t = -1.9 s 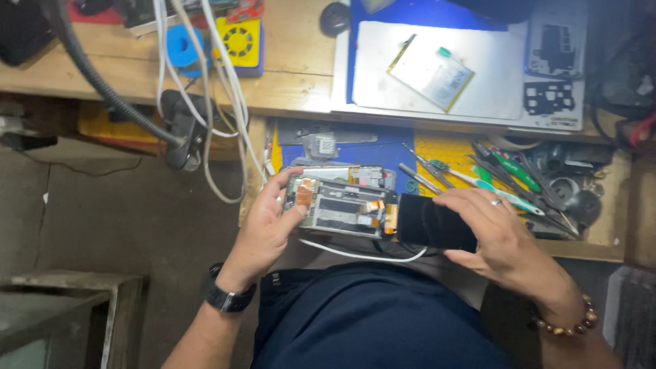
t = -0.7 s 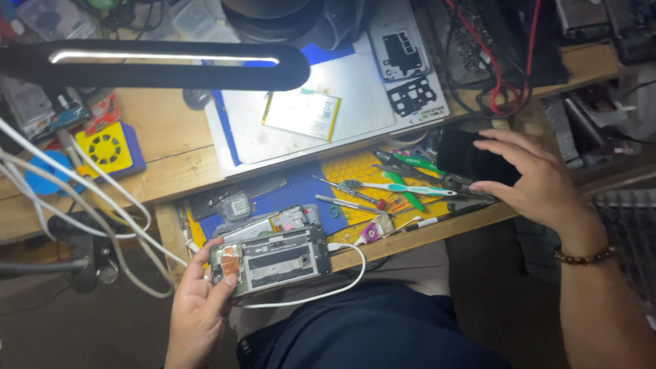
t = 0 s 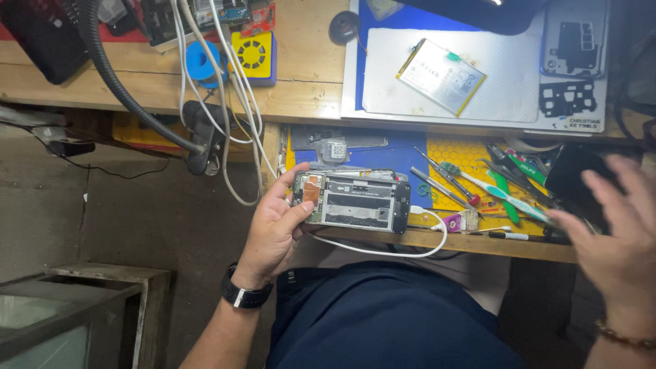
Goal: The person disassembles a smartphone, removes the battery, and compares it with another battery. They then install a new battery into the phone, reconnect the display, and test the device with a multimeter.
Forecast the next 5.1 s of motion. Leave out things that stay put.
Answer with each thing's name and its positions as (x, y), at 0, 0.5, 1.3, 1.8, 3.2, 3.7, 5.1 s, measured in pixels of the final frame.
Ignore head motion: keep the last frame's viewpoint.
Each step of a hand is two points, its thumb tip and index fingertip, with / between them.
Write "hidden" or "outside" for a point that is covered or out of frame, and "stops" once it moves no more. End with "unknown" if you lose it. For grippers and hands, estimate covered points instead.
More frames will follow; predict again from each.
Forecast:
opened smartphone chassis: (351, 201) (353, 198) (311, 156) (320, 162) (367, 121) (369, 109) (323, 91)
silver battery with green tab: (442, 77) (442, 77) (442, 77) (442, 77) (445, 86) (463, 103) (449, 139)
white charging cable: (384, 255) (384, 255) (337, 277) hidden hidden hidden hidden
left hand: (311, 203)/(309, 164) (315, 199)/(313, 161) (282, 143)/(292, 118) (303, 139)/(311, 122) (356, 99)/(346, 55) (359, 89)/(349, 55) (301, 55)/(302, 31)
right hand: (555, 213)/(592, 182) (565, 206)/(581, 198) (368, 243)/(375, 234) unknown

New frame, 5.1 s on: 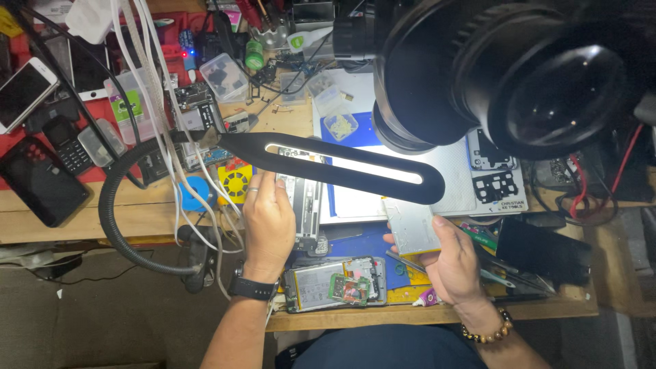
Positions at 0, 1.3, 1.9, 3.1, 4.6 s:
opened smartphone chassis: (300, 200) (358, 169) (339, 190) stops
silver battery with green tab: (412, 225) (411, 229) (408, 235) (396, 240) (386, 233)
left hand: (279, 182)/(277, 163) (367, 186)/(364, 162) (383, 227)/(391, 211) (375, 230)/(383, 214) (382, 224)/(392, 195)
right hand: (440, 217)/(404, 212) (402, 254)/(402, 227) (395, 259)/(400, 230) (389, 224)/(399, 210) (404, 205)/(405, 198)

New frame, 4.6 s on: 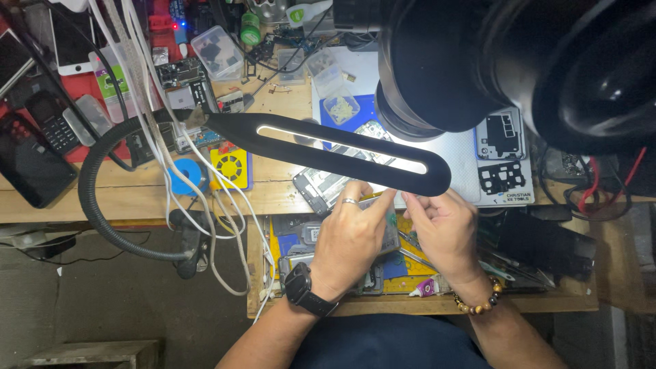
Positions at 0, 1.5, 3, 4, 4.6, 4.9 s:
silver battery with green tab: (385, 223) (398, 211) (358, 222) (366, 224) (349, 233) (349, 232)
left hand: (381, 214)/(393, 184) (409, 201)/(412, 181) (375, 256)/(371, 190) (376, 256)/(381, 195) (367, 261)/(364, 210) (369, 261)/(364, 213)
right hand: (405, 195)/(406, 187) (396, 229)/(388, 220) (590, 206)/(590, 208) (599, 272)/(597, 279) (507, 348)/(504, 342) (536, 341)/(526, 333)

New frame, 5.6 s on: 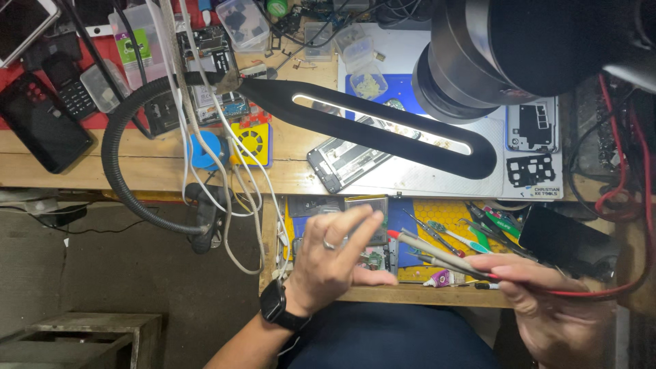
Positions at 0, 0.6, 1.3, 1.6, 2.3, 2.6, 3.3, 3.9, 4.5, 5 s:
red multimeter probe: (436, 252) (411, 268) (389, 259) (421, 285) (463, 280) (460, 295) (448, 265) (438, 242) (447, 240) (448, 244)
black multimeter probe: (446, 264) (419, 282) (474, 261) (473, 269) (469, 300) (469, 306) (424, 298) (364, 249) (368, 250) (381, 263)
left hand: (398, 271)/(381, 215) (394, 271)/(406, 255) (409, 259)/(395, 244) (422, 286)/(426, 270) (421, 289)/(447, 252) (426, 319)/(441, 285) (408, 272)/(421, 254) (386, 226)/(381, 208) (389, 228)/(383, 213) (396, 238)/(389, 221)
right hand: (504, 288)/(498, 274) (440, 300)/(440, 283) (449, 247)/(460, 234) (446, 264)/(463, 246) (441, 304)/(452, 265) (438, 308)/(451, 276) (452, 277)/(455, 260) (424, 250)/(427, 224) (429, 241)/(434, 221) (429, 244)/(435, 224)

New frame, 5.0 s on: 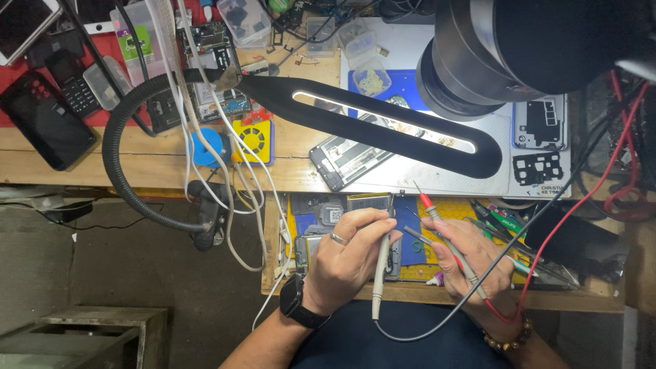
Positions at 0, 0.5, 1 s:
red multimeter probe: (451, 244) (450, 247) (443, 270)
black multimeter probe: (382, 262) (384, 263) (436, 299)
left hand: (398, 237)/(391, 220) (399, 240)/(393, 223) (416, 274)/(419, 251)
right hand: (432, 243)/(438, 223) (432, 248)/(437, 227) (426, 275)/(440, 255)

